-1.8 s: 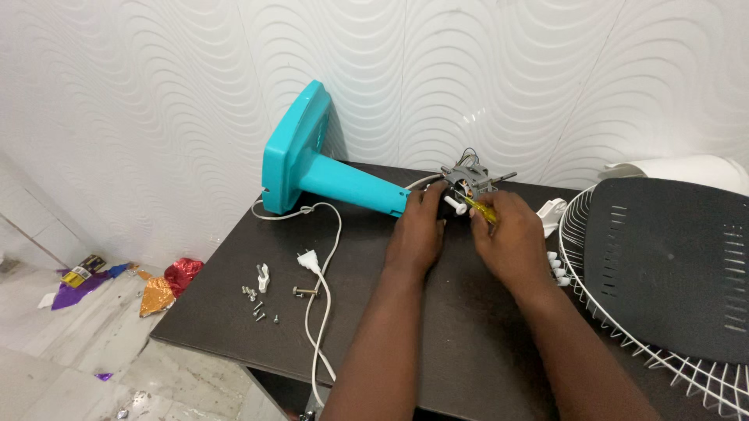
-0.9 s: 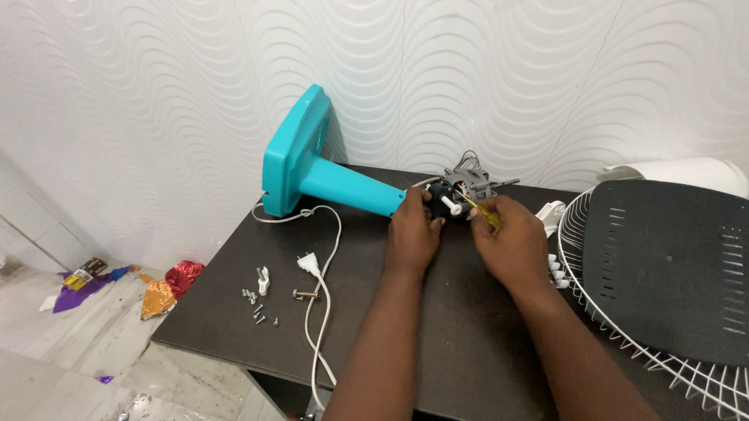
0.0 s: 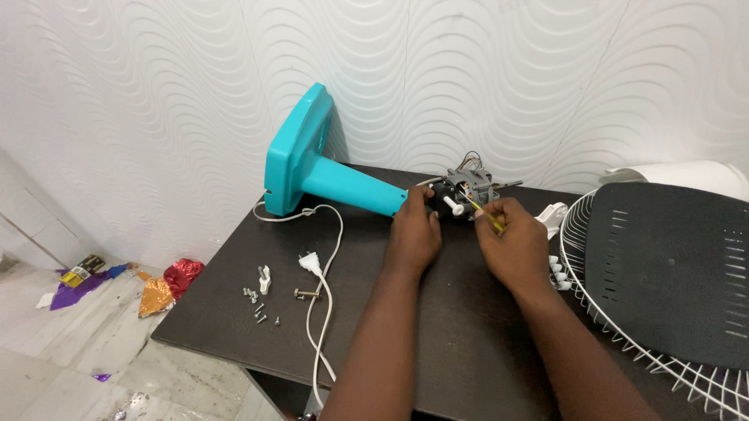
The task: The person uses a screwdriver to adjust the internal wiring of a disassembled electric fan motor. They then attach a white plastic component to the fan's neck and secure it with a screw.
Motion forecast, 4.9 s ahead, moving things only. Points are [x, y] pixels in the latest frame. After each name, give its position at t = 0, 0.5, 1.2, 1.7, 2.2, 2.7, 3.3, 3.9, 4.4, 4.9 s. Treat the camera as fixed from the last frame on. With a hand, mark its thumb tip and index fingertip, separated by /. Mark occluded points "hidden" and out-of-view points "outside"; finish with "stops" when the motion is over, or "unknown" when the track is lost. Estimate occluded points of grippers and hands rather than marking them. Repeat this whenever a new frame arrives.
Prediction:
yellow-handled screwdriver: [483, 212] [478, 206] [444, 231] [431, 233] [425, 227] [407, 224] [403, 217] stops
left hand: [435, 214]/[427, 192] [436, 212]/[427, 192] [423, 188]/[430, 207] [398, 186]/[413, 205] [384, 186]/[406, 202] [369, 186]/[394, 196] [357, 193]/[383, 200] [360, 189]/[386, 196] stops
right hand: [478, 213]/[488, 209] [475, 214]/[487, 212] [434, 232]/[441, 217] [424, 242]/[422, 219] [420, 241]/[421, 221] [397, 241]/[398, 224] [303, 306]/[300, 298] [307, 297]/[301, 288] [313, 281]/[293, 273] [311, 277]/[298, 269]

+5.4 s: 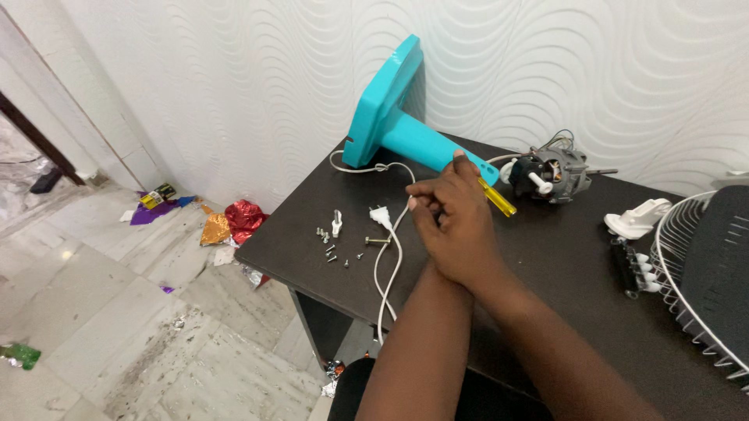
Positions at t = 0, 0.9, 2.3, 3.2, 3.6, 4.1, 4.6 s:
yellow-handled screwdriver: [495, 196] [571, 195] [570, 198] [570, 200] [568, 197] stops
left hand: [438, 175]/[467, 174] [524, 192]/[512, 159] [519, 195]/[509, 164] stops
right hand: [416, 203]/[413, 193] [568, 200]/[580, 191] [563, 202]/[579, 193] [559, 193]/[568, 202] [562, 199]/[578, 196] [568, 189]/[570, 208] [566, 187]/[574, 192]

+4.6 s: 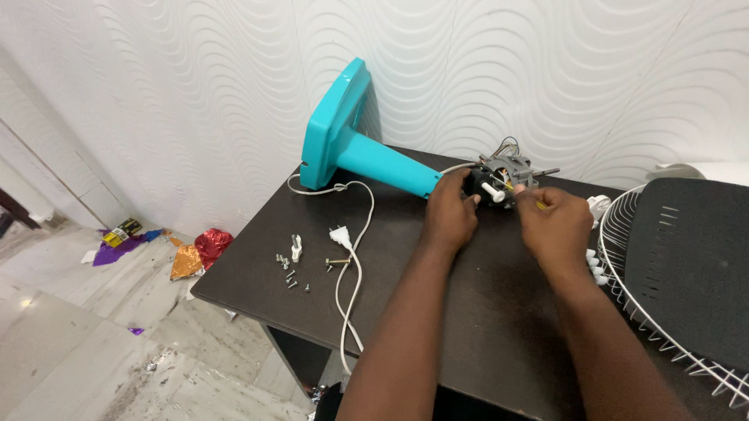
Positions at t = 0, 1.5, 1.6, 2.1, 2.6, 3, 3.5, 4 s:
right hand: [519, 187]/[527, 191] [512, 197]/[524, 196] [514, 195]/[522, 194] [515, 193]/[522, 200] [517, 188]/[508, 202] [511, 196]/[513, 208] [510, 198]/[521, 203] [523, 195]/[528, 206]

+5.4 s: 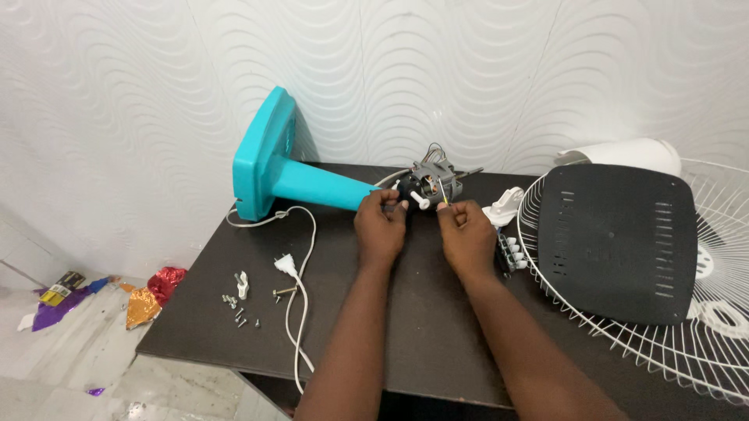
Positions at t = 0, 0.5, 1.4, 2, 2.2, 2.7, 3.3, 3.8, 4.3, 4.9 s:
yellow-handled screwdriver: [446, 201] [448, 198] [467, 225] [460, 236] [461, 238] [464, 239] [461, 240] [455, 217] [450, 222] [449, 213]
left hand: [404, 203]/[394, 194] [403, 201]/[394, 196] [374, 206]/[377, 204] [379, 219]/[386, 223] [378, 217]/[386, 222] [380, 217]/[388, 222] [387, 224]/[388, 228] [399, 227]/[386, 238] [409, 224]/[386, 221] [424, 223]/[395, 177]
right hand: [441, 207]/[449, 216] [444, 203]/[448, 216] [475, 207]/[462, 209] [452, 222]/[451, 223] [454, 221]/[451, 221] [459, 220]/[454, 220] [457, 223]/[454, 224] [450, 219]/[449, 223] [444, 231]/[447, 225] [446, 224]/[449, 210]

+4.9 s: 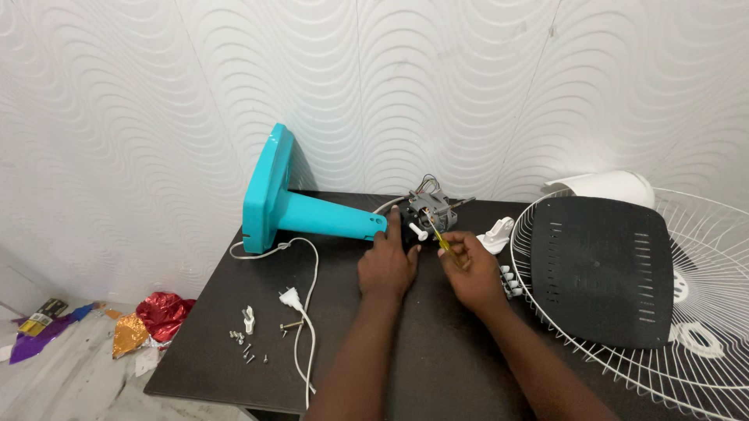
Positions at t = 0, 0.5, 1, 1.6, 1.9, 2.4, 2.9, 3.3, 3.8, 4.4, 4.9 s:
yellow-handled screwdriver: [442, 241] [443, 234] [434, 230] [434, 223] [428, 225] [428, 222] [434, 227] [439, 223] [440, 231] [447, 238] [447, 236]
left hand: [419, 250]/[391, 207] [415, 244]/[400, 204] [412, 245]/[406, 204] [419, 239]/[409, 207] [415, 239]/[407, 209] [416, 246]/[406, 209] [419, 246]/[408, 210] [420, 249]/[407, 210] [404, 238]/[404, 204] [408, 237]/[401, 204] [408, 239]/[396, 209]
right hand: [439, 251]/[442, 238] [436, 236]/[444, 224] [434, 235]/[439, 225] [433, 231]/[435, 225] [433, 232]/[435, 226] [429, 230]/[432, 224] [442, 220]/[435, 231] [442, 223]/[447, 225] [441, 235]/[443, 239] [442, 242]/[442, 244] [445, 244]/[444, 245]

